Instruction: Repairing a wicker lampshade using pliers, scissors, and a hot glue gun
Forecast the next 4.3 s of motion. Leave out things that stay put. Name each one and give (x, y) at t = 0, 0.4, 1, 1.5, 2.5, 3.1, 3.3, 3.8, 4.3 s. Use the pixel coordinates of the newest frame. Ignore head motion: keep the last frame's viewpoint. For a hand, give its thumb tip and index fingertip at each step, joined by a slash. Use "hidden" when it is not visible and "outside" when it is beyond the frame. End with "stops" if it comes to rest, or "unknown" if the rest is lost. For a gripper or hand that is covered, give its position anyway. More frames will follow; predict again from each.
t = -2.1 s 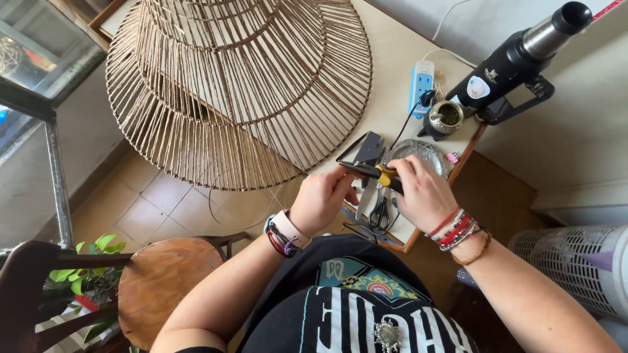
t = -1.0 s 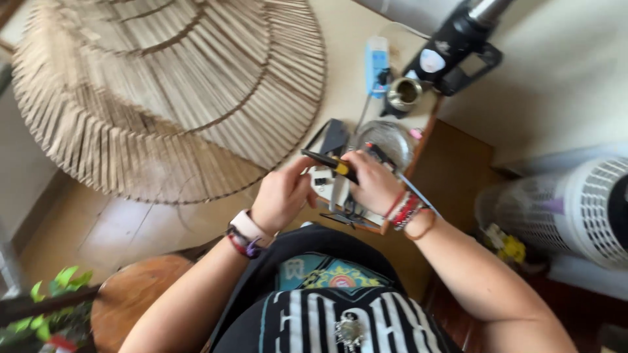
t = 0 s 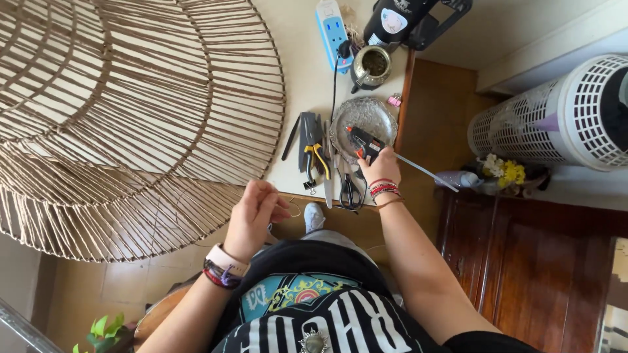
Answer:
black hot glue gun: (367, 143) (373, 136) (392, 145) (411, 197) (397, 198) (394, 194) (391, 196) (393, 197) (395, 192)
loose tan wicker strand: (283, 201) (295, 190) (348, 186) (337, 202) (325, 208) (327, 208) stops
left hand: (272, 197)/(275, 193) (291, 192)/(294, 189) (343, 197)/(351, 199) (339, 214)/(352, 204) (332, 217)/(325, 209) (333, 216)/(328, 210) stops
right hand: (360, 159)/(382, 154) (367, 155)/(380, 148) (387, 170)/(394, 156) (401, 226)/(395, 210) (405, 216)/(392, 187) (395, 211)/(385, 204) (391, 213)/(382, 211) (392, 212)/(388, 221) (394, 207)/(391, 215)

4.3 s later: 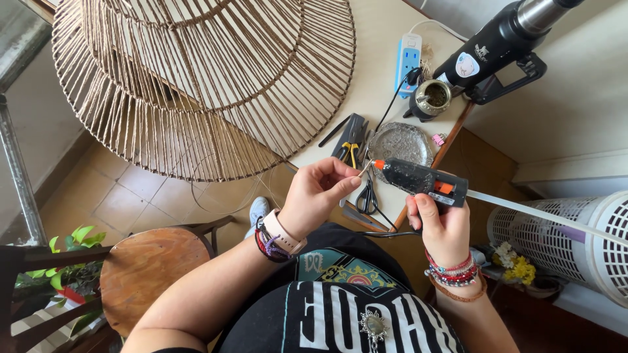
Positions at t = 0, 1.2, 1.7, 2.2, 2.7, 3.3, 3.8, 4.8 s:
black hot glue gun: (424, 181) (401, 161) stops
loose tan wicker strand: (363, 171) (318, 142) (217, 95) (165, 43) (160, 25) (157, 26) (159, 30) (146, 30)
left hand: (365, 178)/(361, 177) (321, 151)/(319, 148) (204, 83)/(208, 84) (128, 28)/(143, 25) (133, 21)/(157, 21) (132, 19)/(155, 21) (136, 24)/(156, 27) (143, 19)/(151, 26)
right hand: (419, 193)/(412, 202) (382, 181)/(399, 187) (238, 108)/(231, 118) (169, 44)/(169, 52) (168, 28)/(176, 41) (166, 30)/(173, 42) (167, 36)/(172, 47) (146, 33)/(147, 46)

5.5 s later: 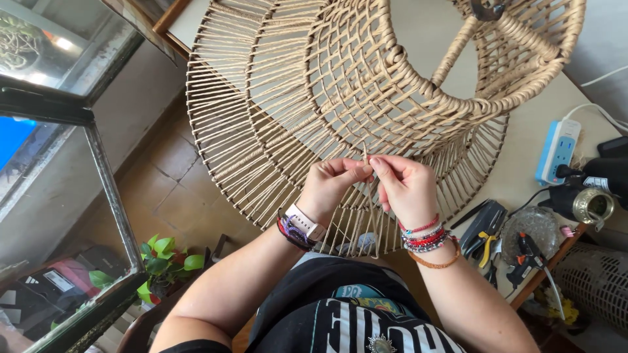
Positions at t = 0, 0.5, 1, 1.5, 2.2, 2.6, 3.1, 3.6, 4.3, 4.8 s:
yellow and black pliers: (488, 237) (488, 237) (488, 237) (488, 237) (483, 234) (483, 233) (443, 212) (408, 176) (398, 178) (395, 179)
loose tan wicker strand: (366, 161) (364, 158) (363, 158) (364, 163) (352, 148) (362, 152) (363, 164) stops
left hand: (378, 168)/(374, 165) (373, 169)/(371, 166) (373, 167)/(372, 166) (374, 167)/(372, 167) (350, 153)/(353, 152) (359, 157)/(358, 156) (364, 168)/(365, 171) (364, 168)/(364, 172) (354, 165)/(359, 169) (339, 167)/(334, 185)
right hand: (375, 161)/(368, 162) (366, 157)/(363, 159) (365, 155)/(363, 160) (401, 174)/(393, 174) (467, 245)/(496, 238) (480, 242)/(505, 233) (472, 233)/(451, 204) (434, 199)/(420, 165) (420, 194)/(407, 177) (406, 195)/(401, 192)

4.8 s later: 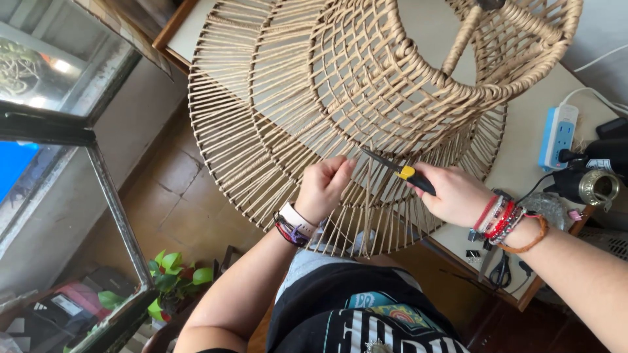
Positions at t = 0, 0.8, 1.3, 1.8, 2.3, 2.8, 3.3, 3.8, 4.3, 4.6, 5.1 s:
yellow and black pliers: (407, 173) (401, 175) (401, 176) (401, 177) (405, 173) (403, 175) (434, 203) (471, 240) (455, 219) (459, 210) (476, 215)
dark grey stapler: (497, 204) (497, 204) (497, 204) (497, 204) (497, 204) (497, 204) (497, 204) (497, 204) (507, 201) (564, 223) (506, 246)
left hand: (352, 164)/(347, 183) (362, 162)/(369, 166) (367, 166)/(369, 166) (370, 170)/(373, 168) (370, 169)/(370, 161) (374, 169)/(374, 166) (409, 182)/(395, 170) (473, 232)/(471, 222) (461, 220)/(455, 199) (466, 212)/(466, 197) (521, 256)/(497, 218)
right hand: (420, 188)/(414, 185) (419, 189)/(409, 177) (416, 195)/(404, 184) (420, 197)/(406, 183) (427, 189)/(416, 176) (424, 193)/(412, 177) (440, 225)/(442, 194) (481, 259)/(489, 249) (472, 212)/(510, 208) (554, 233)/(531, 231) (468, 275)/(484, 225)

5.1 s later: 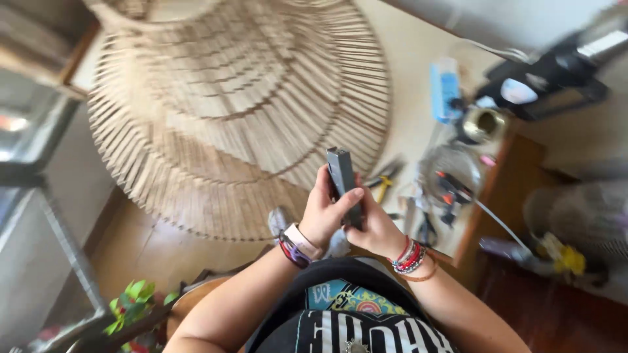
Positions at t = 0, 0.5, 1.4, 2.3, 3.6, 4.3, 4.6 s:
dark grey stapler: (344, 184) (284, 170) (239, 147) (248, 154) (286, 171) (364, 186) (369, 190)
left hand: (364, 192)/(346, 164) (193, 143)/(210, 137) (183, 131)/(186, 129) (177, 130)/(179, 132) (217, 138)/(195, 144) (359, 189)/(354, 170) (363, 193)/(358, 174)
right hand: (341, 227)/(348, 175) (286, 190)/(290, 157) (239, 166)/(251, 153) (242, 168)/(259, 162) (277, 183)/(290, 165) (396, 185)/(393, 180) (384, 163)/(385, 165)

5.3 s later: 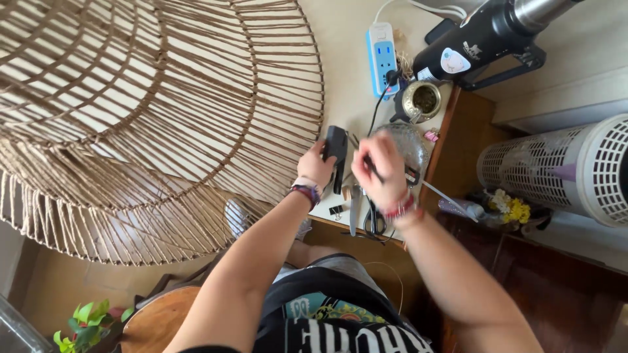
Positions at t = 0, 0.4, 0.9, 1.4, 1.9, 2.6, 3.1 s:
black tweezers: (369, 162) (270, 225) (109, 201) (55, 186) (52, 177) (43, 167) (38, 167)
loose tan wicker strand: hidden hidden (53, 158) (56, 157) (51, 157) outside outside
left hand: (335, 159)/(325, 141) (231, 178)/(276, 172) (41, 168)/(62, 159) (52, 171)/(64, 159) (46, 170)/(58, 156) outside outside
right hand: (360, 151)/(361, 155) (268, 229)/(261, 220) (114, 213)/(101, 216) (57, 191)/(42, 169) (60, 185)/(34, 164) (57, 181)/(26, 165) (50, 179)/(24, 163)

